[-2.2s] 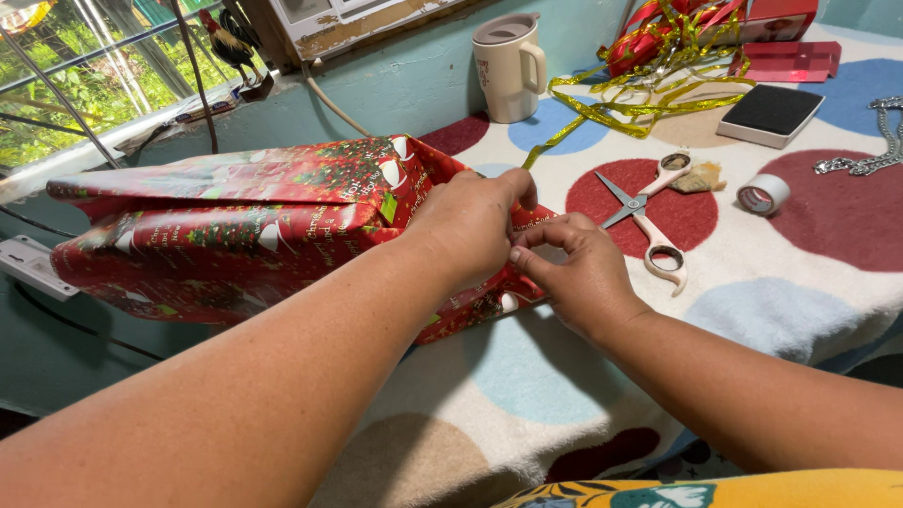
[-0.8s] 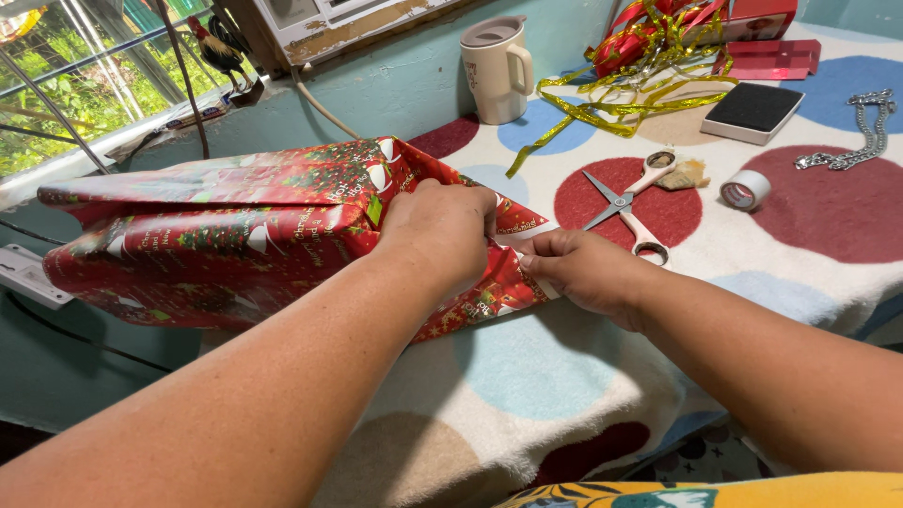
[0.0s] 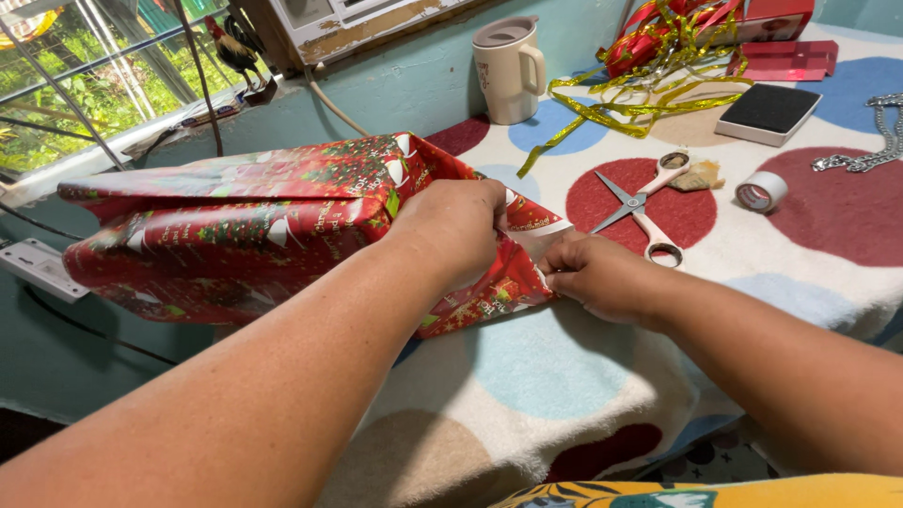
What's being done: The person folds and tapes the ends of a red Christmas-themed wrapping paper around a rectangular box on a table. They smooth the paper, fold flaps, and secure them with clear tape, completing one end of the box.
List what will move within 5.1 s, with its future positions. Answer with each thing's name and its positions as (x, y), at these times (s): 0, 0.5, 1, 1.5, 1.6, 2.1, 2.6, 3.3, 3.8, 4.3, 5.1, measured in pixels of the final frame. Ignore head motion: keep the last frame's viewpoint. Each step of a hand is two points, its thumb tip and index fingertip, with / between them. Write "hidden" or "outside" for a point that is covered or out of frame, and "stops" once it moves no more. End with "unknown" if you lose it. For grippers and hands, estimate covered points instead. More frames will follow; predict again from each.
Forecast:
left hand: (484, 234)/(494, 233) (482, 236)/(489, 216) (486, 234)/(494, 229) (489, 231)/(495, 223) (490, 225)/(492, 212) (487, 226)/(493, 212) (533, 232)/(544, 204) (510, 303)/(521, 256) (511, 282)/(522, 234) (501, 292)/(518, 239) (513, 262)/(521, 267)
right hand: (548, 283)/(539, 287) (539, 305)/(556, 279) (553, 307)/(557, 294) (539, 296)/(550, 290) (539, 296)/(551, 292) (539, 294)/(552, 293) (529, 292)/(542, 286) (528, 285)/(546, 287) (528, 281)/(549, 282) (540, 284)/(546, 279) (548, 283)/(552, 276)

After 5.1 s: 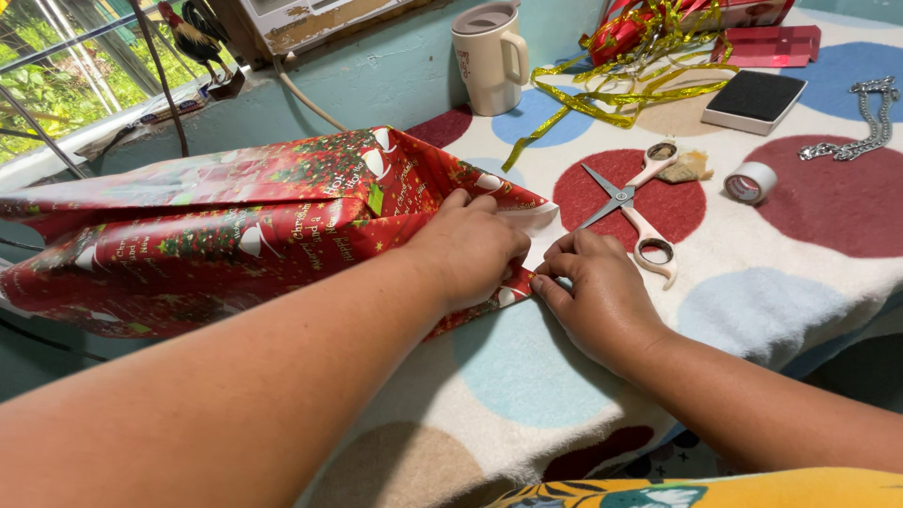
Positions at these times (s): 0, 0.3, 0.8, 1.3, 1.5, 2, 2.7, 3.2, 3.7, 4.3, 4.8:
box wrapped in red Christmas paper: (254, 236) (257, 237) (259, 233) (257, 239) (257, 241) (246, 237) (260, 254) stops
left hand: (502, 264)/(510, 269) (491, 267)/(509, 268) (493, 265)/(514, 261) (466, 229)/(477, 230) (466, 222)/(474, 225) (486, 264)/(506, 257) (416, 230)/(400, 120) (427, 230)/(408, 125) (425, 232)/(413, 124) (423, 229)/(412, 127) (418, 236)/(415, 127)
right hand: (538, 285)/(542, 278) (539, 287)/(542, 282) (519, 284)/(532, 277) (522, 289)/(533, 285) (524, 291)/(536, 285) (517, 280)/(518, 235) (473, 277)/(465, 247) (444, 292)/(449, 222) (444, 297)/(453, 229) (475, 286)/(460, 247) (453, 310)/(458, 252)

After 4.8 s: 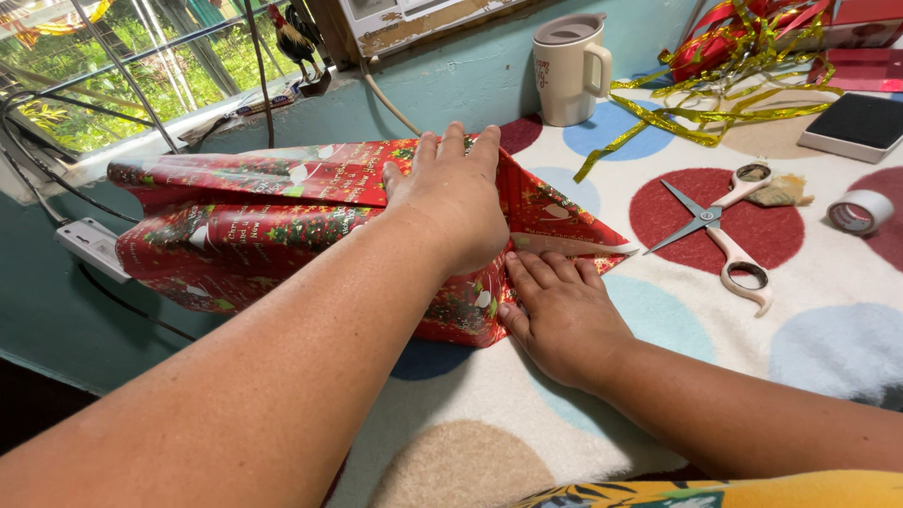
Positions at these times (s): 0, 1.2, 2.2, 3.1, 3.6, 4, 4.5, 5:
left hand: (480, 230)/(486, 124) (478, 227)/(481, 125) (498, 231)/(473, 121) (476, 234)/(493, 173) (485, 233)/(478, 122) (468, 181)/(414, 89) (417, 141)/(384, 90) (319, 210)/(245, 269)
right hand: (503, 308)/(512, 251) (496, 335)/(513, 267) (511, 226)/(514, 215) (511, 264)/(519, 250) (505, 260)/(505, 252) (498, 261)/(501, 231) (501, 291)/(486, 208) (510, 234)/(507, 240)

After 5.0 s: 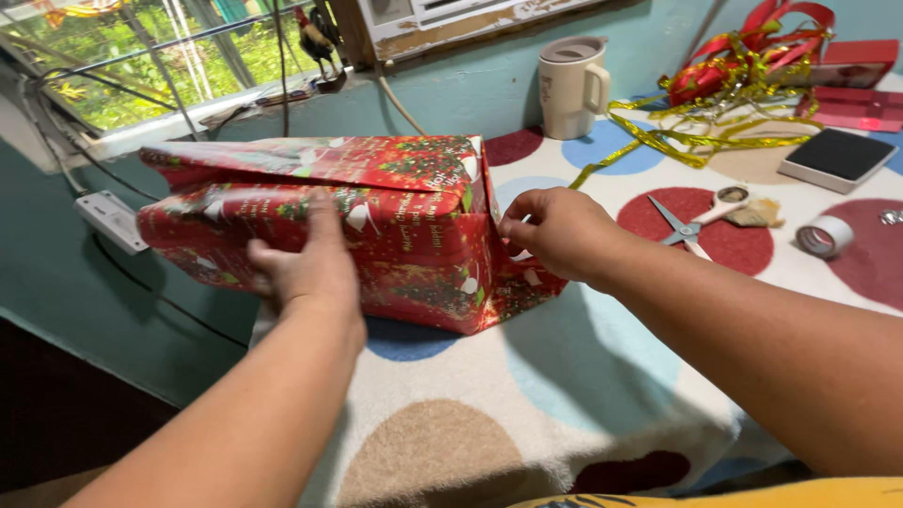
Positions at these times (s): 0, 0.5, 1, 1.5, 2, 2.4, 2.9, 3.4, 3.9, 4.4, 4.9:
box wrapped in red Christmas paper: (339, 229) (328, 233) (397, 215) (484, 196) (493, 188) (495, 200) (507, 200) (497, 196) (634, 235) (712, 285) (704, 303)
left hand: (327, 194)/(252, 247) (370, 182)/(299, 259) (403, 176)/(438, 200) (453, 175)/(490, 185) (512, 328)/(484, 303) (549, 366)/(521, 336) (514, 338)/(426, 312) (502, 271)/(458, 235) (630, 285)/(508, 267) (720, 396)/(575, 348) (710, 469)/(564, 464)
right hand: (506, 229)/(503, 235) (484, 228)/(505, 136) (487, 267)/(487, 201) (523, 275)/(567, 202) (563, 280)/(574, 259) (563, 361)/(580, 292) (623, 271)/(641, 233) (569, 258)/(560, 221) (695, 272)/(698, 248) (779, 365)/(758, 310) (819, 439)/(814, 389)

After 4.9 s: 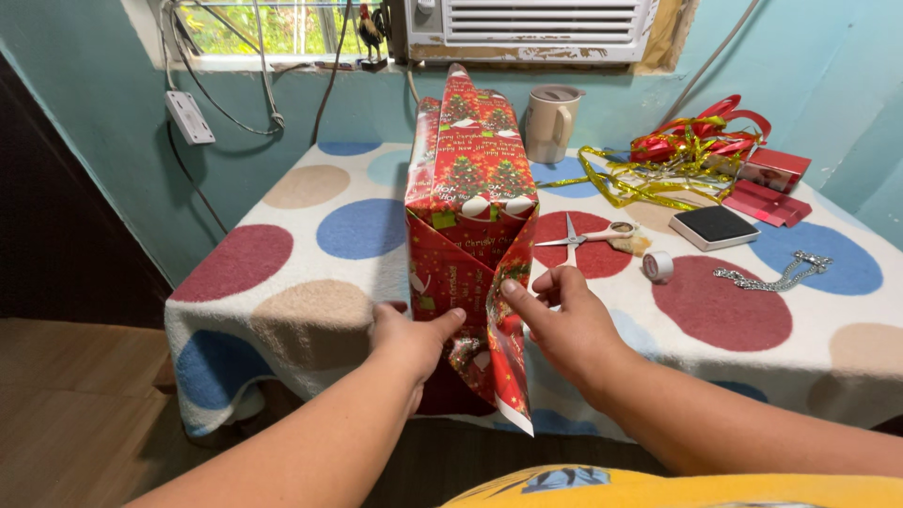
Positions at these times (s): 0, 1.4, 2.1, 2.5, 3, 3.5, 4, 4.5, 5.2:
box wrapped in red Christmas paper: (471, 209) (475, 175) (463, 179) (464, 177) stops
left hand: (462, 311)/(400, 305) (492, 311)/(489, 297) (487, 315)/(490, 249) (488, 339)/(479, 287) (499, 304)/(496, 297) (468, 270)/(477, 276) (468, 273)/(472, 269) (475, 275)/(461, 255) (464, 259)/(476, 269)
right hand: (500, 288)/(532, 291) (533, 279)/(534, 278) (502, 286)/(517, 274) (503, 287)/(494, 276) (499, 294)/(491, 273) (488, 313)/(481, 274) (492, 319)/(474, 282) (501, 283)/(495, 261) (500, 274)/(497, 271)

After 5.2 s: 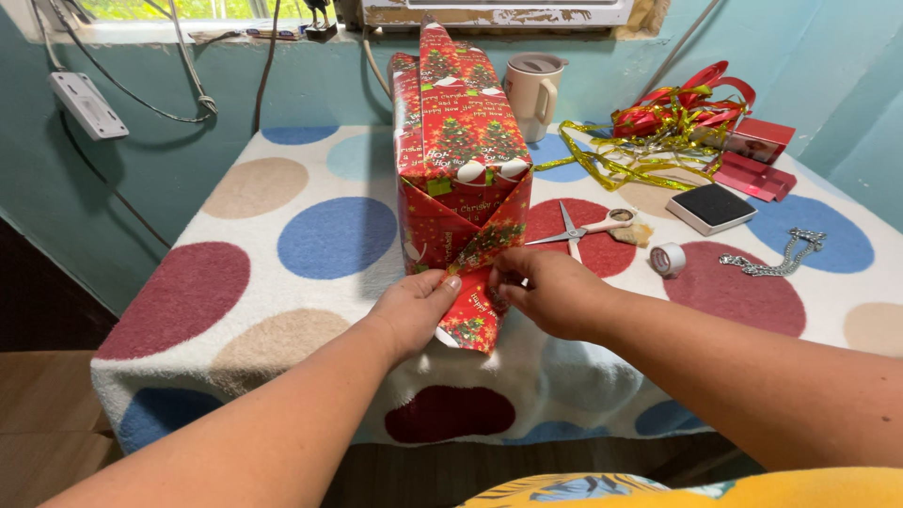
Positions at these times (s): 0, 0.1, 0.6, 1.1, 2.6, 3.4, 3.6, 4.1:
left hand: (464, 279)/(477, 286) (459, 283)/(468, 288) (461, 280)/(471, 289) (446, 299)/(436, 292) (437, 253)/(394, 226) (458, 279)/(419, 265) (438, 283)/(417, 288) (450, 298)/(443, 293)
right hand: (509, 294)/(505, 290) (511, 292)/(507, 291) (532, 295)/(522, 283) (513, 298)/(507, 275) (486, 243)/(516, 264) (492, 268)/(494, 278) (494, 268)/(494, 277) (500, 273)/(488, 276)

